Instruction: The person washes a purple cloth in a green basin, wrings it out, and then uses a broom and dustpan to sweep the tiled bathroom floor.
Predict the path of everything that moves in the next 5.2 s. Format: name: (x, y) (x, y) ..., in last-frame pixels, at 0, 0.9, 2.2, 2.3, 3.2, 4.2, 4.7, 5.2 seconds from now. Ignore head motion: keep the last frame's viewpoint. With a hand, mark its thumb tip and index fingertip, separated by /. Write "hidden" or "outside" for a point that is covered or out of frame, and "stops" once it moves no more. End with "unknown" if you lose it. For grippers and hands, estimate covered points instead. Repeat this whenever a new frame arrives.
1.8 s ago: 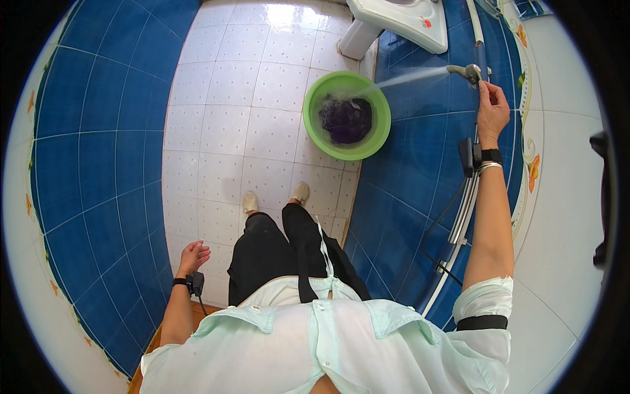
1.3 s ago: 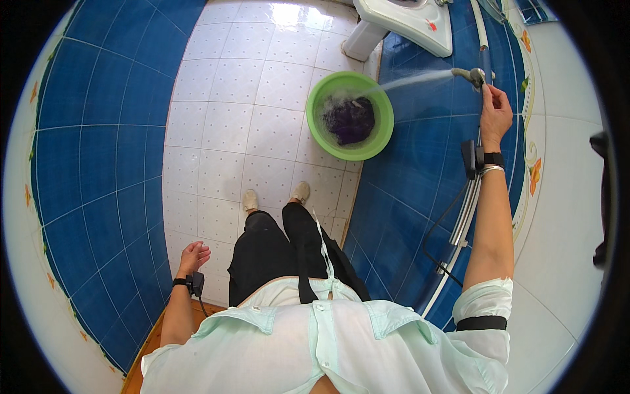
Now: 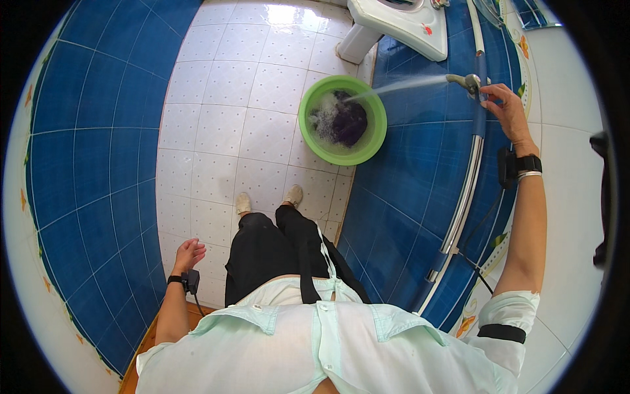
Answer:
purple cloth: (345, 121) (345, 121) (345, 121) (345, 121) (345, 121) (333, 126) (334, 115) (337, 119)
left hand: (195, 240)/(198, 239) (198, 240)/(201, 239) (176, 151)/(181, 153) (176, 144)/(180, 147) (285, 96)/(290, 106) (331, 123)/(340, 127) (334, 98)/(337, 113) (334, 113)/(338, 121)
right hand: (485, 104)/(481, 90) (487, 104)/(478, 84) (492, 120)/(476, 85) (492, 122)/(476, 87) (376, 111)/(389, 102) (341, 120)/(344, 125) (337, 117)/(352, 115) (330, 119)/(336, 119)

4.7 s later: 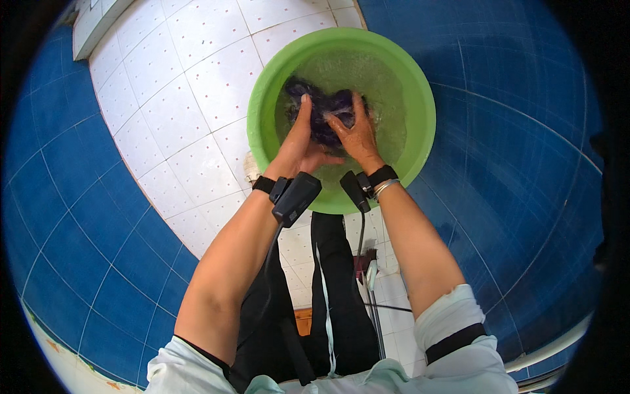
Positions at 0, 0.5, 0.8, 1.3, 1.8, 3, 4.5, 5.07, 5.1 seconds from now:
purple cloth: (325, 112) (334, 131) (347, 125) (337, 126) (328, 132) (253, 252) (332, 108) (326, 124) (328, 123)
left hand: (305, 97)/(329, 107) (322, 120)/(338, 128) (343, 126)/(338, 110) (293, 93)/(325, 100) (316, 112)/(332, 116) (152, 250)/(230, 192) (308, 116)/(314, 119) (324, 107)/(341, 121) (328, 107)/(343, 123)
right hand: (332, 115)/(356, 92) (320, 158)/(331, 144) (361, 122)/(367, 122) (312, 127)/(316, 125) (335, 103)/(339, 112) (326, 198)/(346, 130) (355, 119)/(375, 94) (346, 154)/(341, 135) (341, 160)/(335, 143)

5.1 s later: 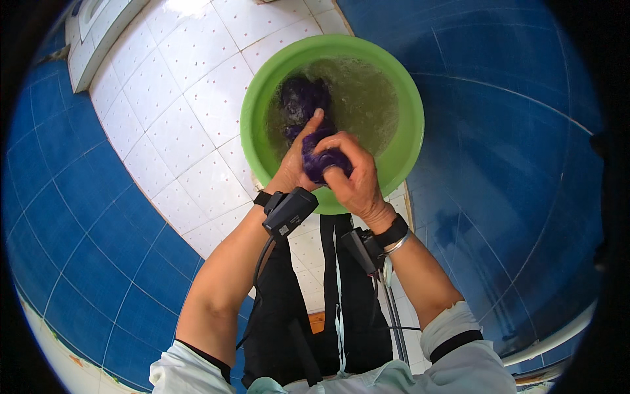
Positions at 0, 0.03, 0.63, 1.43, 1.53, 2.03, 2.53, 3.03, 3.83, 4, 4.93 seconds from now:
purple cloth: (315, 133) (316, 132) (317, 116) (317, 120) (324, 125) (320, 126) (319, 135) (335, 141) (316, 147) (322, 142) (316, 130)
left hand: (313, 116)/(332, 127) (317, 116)/(334, 129) (311, 110)/(316, 113) (335, 134)/(343, 132) (331, 125)/(342, 125) (312, 100)/(336, 110) (330, 131)/(341, 131) (332, 131)/(333, 123) (304, 125)/(335, 150) (316, 118)/(344, 131) (302, 100)/(332, 109)
right hand: (337, 160)/(329, 142) (332, 167)/(324, 151) (352, 112)/(369, 90) (333, 141)/(340, 139) (349, 112)/(354, 116) (329, 148)/(339, 135) (345, 126)/(346, 133) (365, 161)/(363, 164) (334, 131)/(339, 118) (333, 159)/(340, 149) (314, 156)/(325, 144)

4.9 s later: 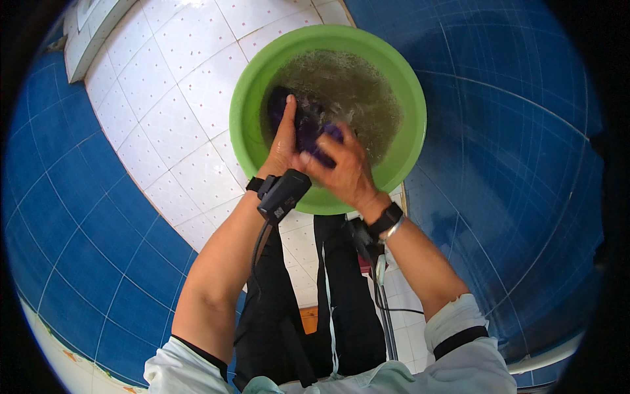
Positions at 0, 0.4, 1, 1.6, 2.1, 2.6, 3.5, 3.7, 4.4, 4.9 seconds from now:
purple cloth: (310, 130) (317, 128) (315, 122) (322, 117) (314, 124) (334, 126) (339, 137) (333, 114) (329, 212) (320, 235)
left hand: (296, 97)/(328, 107) (318, 124)/(333, 122) (298, 94)/(329, 104) (308, 109)/(326, 114) (284, 92)/(323, 100) (322, 121)/(333, 117) (325, 120)/(332, 123) (308, 100)/(301, 101) (281, 257)/(273, 240) (296, 154)/(332, 175)
right hand: (307, 159)/(319, 146) (330, 111)/(334, 110) (314, 158)/(327, 145) (347, 98)/(362, 93) (312, 154)/(316, 128) (346, 116)/(358, 102) (344, 90)/(350, 98) (353, 92)/(361, 86) (391, 252)/(397, 228) (344, 281)/(337, 274)

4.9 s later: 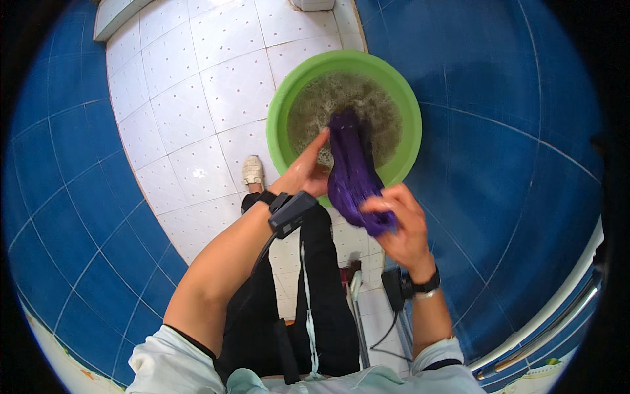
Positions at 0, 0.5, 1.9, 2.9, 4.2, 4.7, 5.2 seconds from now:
purple cloth: (354, 177) (380, 170) (373, 164) (355, 134) (123, 164) (157, 90) (127, 61)
green plastic basin: (345, 127) (345, 127) (345, 127) (345, 127) (217, 145) (229, 110) (189, 127)
left hand: (326, 131)/(347, 157) (372, 145)/(391, 161) (357, 134)/(392, 138) (354, 165)/(336, 150) (123, 170)/(129, 163) (154, 84)/(160, 86) (122, 55)/(125, 57)
right hand: (368, 222)/(367, 209) (410, 132)/(400, 131) (412, 117)/(393, 102) (355, 123)/(365, 106) (275, 130)/(284, 133) (274, 95)/(284, 98) (238, 134)/(245, 142)

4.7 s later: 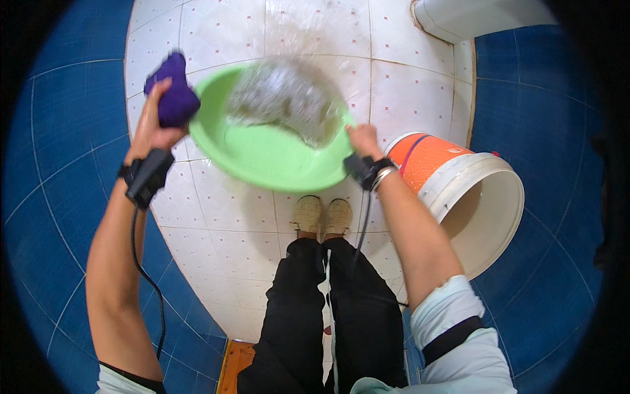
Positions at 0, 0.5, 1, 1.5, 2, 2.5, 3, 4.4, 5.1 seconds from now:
purple cloth: (173, 91) (111, 38) (329, 230) (264, 258) (178, 325) (219, 356) (268, 369) (314, 369) (464, 384)
green plastic basin: (273, 128) (219, 156) (455, 233) (483, 249) (483, 249) (483, 249) (483, 249) (478, 237) (502, 373)
left hand: (170, 81)/(180, 84) (96, 25)/(116, 27) (328, 262)/(339, 224) (275, 282)/(275, 249) (183, 334)/(185, 318) (224, 365)/(226, 346) (283, 387)/(269, 358) (322, 393)/(301, 364) outside
right hand: (342, 128)/(352, 134) (295, 187)/(299, 195) (496, 288)/(501, 277) unknown

